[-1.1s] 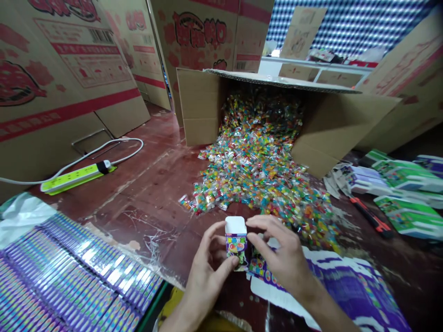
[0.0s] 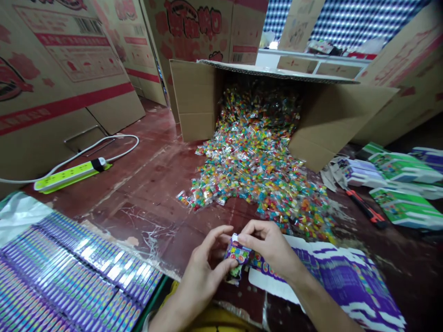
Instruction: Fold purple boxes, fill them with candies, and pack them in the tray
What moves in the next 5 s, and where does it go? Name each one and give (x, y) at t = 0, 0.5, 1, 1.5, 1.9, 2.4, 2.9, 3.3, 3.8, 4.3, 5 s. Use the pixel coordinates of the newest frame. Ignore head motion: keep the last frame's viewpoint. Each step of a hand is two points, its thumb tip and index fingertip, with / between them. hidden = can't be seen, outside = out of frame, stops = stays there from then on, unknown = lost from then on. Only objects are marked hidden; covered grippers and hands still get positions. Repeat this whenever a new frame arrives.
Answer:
small purple candy box: (237, 256) (235, 260) (227, 252) (146, 232) (148, 218) (137, 223) stops
small purple candy box: hidden hidden hidden (255, 252) (255, 252) (257, 252) (252, 271) (245, 271) (239, 258) (242, 261) (234, 266)
left hand: (236, 260)/(233, 233) (236, 264)/(236, 237) (228, 247)/(224, 233) (146, 218)/(152, 209) (171, 222)/(164, 201) (257, 269)/(248, 238) (252, 275)/(260, 261) (249, 282)/(262, 270) (238, 251)/(239, 257) (235, 257)/(235, 240) (232, 258)/(226, 243)
right hand: (237, 237)/(242, 245) (238, 240)/(243, 248) (232, 270)/(230, 232) (249, 246)/(244, 224) (272, 236)/(266, 229) (265, 230)/(259, 229) (265, 242)/(262, 242) (256, 285)/(249, 267) (244, 256)/(243, 260) (247, 250)/(245, 239) (237, 247)/(242, 245)

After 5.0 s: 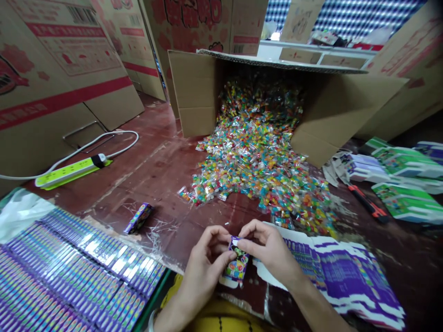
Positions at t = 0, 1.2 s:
small purple candy box: (237, 260) (194, 240)
left hand: (235, 252)/(228, 238) (193, 248)/(195, 235)
right hand: (239, 241)/(244, 240) (209, 196)/(199, 187)

